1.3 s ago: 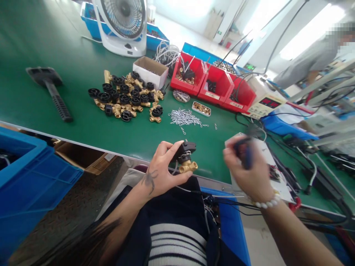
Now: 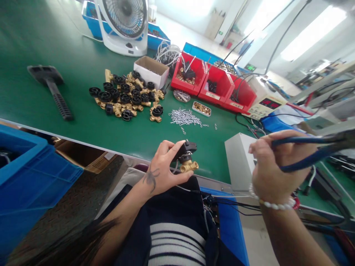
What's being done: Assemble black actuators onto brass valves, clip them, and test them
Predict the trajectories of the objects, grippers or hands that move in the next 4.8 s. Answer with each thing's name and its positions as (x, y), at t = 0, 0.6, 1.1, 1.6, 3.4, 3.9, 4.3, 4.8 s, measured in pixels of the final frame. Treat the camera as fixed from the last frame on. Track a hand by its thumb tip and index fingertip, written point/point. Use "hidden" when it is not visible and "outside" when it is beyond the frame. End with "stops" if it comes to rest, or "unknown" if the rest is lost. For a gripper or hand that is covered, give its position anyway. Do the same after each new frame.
black actuator with brass valve: (188, 156) (189, 156) (188, 156) (187, 156) hidden (182, 150) stops
blue-handled pliers: (317, 148) (250, 146) (224, 150) hidden hidden (204, 157) stops
dark gray mallet: (53, 86) (53, 86) (53, 86) (53, 86) hidden (214, 154) (229, 154) (251, 134)
left hand: (189, 170)/(185, 142) (190, 171)/(186, 142) (190, 169)/(186, 142) (189, 171)/(183, 149) (178, 146)/(173, 135) (186, 162)/(175, 136) stops
right hand: (251, 143)/(258, 142) (229, 149)/(231, 144) (223, 155)/(223, 152) (198, 156)/(198, 152) (108, 114)/(112, 110) (229, 177)/(236, 196) (238, 172)/(244, 196) (248, 160)/(250, 189)

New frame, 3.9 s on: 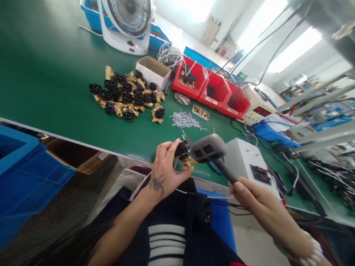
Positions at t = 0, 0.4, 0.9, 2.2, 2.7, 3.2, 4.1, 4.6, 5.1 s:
dark gray mallet: (217, 158) (233, 159) (255, 141) (215, 152) (192, 138) (193, 138) (229, 154) (235, 151) (218, 159)
left hand: (189, 165)/(180, 139) (190, 165)/(180, 140) (190, 165)/(181, 139) (189, 163)/(181, 138) (190, 167)/(183, 155) stops
right hand: (234, 181)/(238, 200) (243, 178)/(245, 200) (254, 167)/(252, 193) (233, 170)/(244, 192) (193, 164)/(191, 153) (191, 166)/(188, 157) (240, 173)/(247, 192) (251, 167)/(249, 187) (233, 175)/(246, 191)

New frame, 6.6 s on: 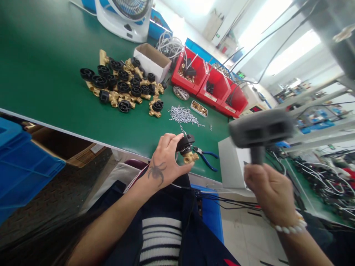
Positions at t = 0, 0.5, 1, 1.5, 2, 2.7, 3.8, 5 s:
black actuator with brass valve: (187, 149) (186, 150) (187, 149) (184, 149) (187, 149) (186, 148) hidden (235, 183)
dark gray mallet: (258, 145) (215, 155) (268, 143) (209, 155) (252, 142) (219, 148) (102, 110) (102, 110)
left hand: (189, 160)/(183, 135) (189, 160)/(184, 136) (190, 160)/(183, 135) (188, 160)/(184, 136) (191, 161)/(184, 136) (189, 160)/(184, 135) (184, 147)/(176, 133) (224, 186)/(229, 187)
right hand: (240, 164)/(242, 182) (226, 170)/(236, 183) (247, 162)/(247, 181) (219, 170)/(228, 183) (235, 160)/(240, 178) (224, 164)/(232, 178) (147, 118)/(144, 103) (244, 186)/(241, 165)

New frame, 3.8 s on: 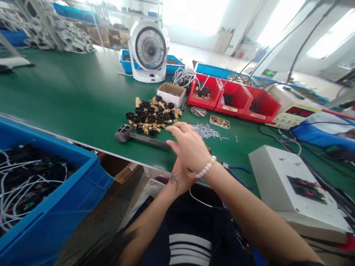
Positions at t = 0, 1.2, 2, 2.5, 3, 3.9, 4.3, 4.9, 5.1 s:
black actuator with brass valve: hidden (264, 201) (246, 196) (245, 200) (254, 203) (263, 212) (252, 204) (243, 196) (242, 196)
left hand: (206, 164)/(197, 151) (252, 203)/(257, 205) (244, 179)/(236, 178) (240, 181)/(232, 176) (284, 219)/(246, 186) (289, 243)/(258, 190) (272, 212)/(239, 181) (233, 175)/(235, 174) (232, 176)/(232, 174)
right hand: (170, 141)/(167, 130) (275, 203)/(269, 180) (271, 154)/(270, 150) (276, 157)/(275, 155) (278, 154)/(284, 160) (279, 152)/(281, 158) (278, 151)/(279, 158) (281, 152)/(281, 158) (281, 152)/(280, 158)

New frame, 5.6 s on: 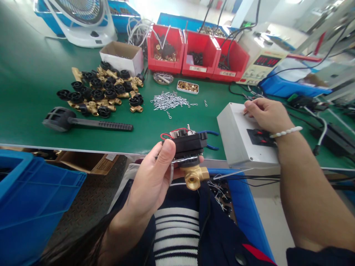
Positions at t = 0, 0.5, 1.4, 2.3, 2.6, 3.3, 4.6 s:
black actuator with brass valve: (189, 157) (185, 154) (182, 158) (181, 159) (181, 155) (181, 155) (159, 165)
left hand: (171, 137)/(185, 137) (165, 136)/(188, 139) (161, 138)/(197, 148) (162, 140)/(196, 147) (162, 138)/(189, 143) (161, 138)/(189, 143) (169, 153)/(189, 153)

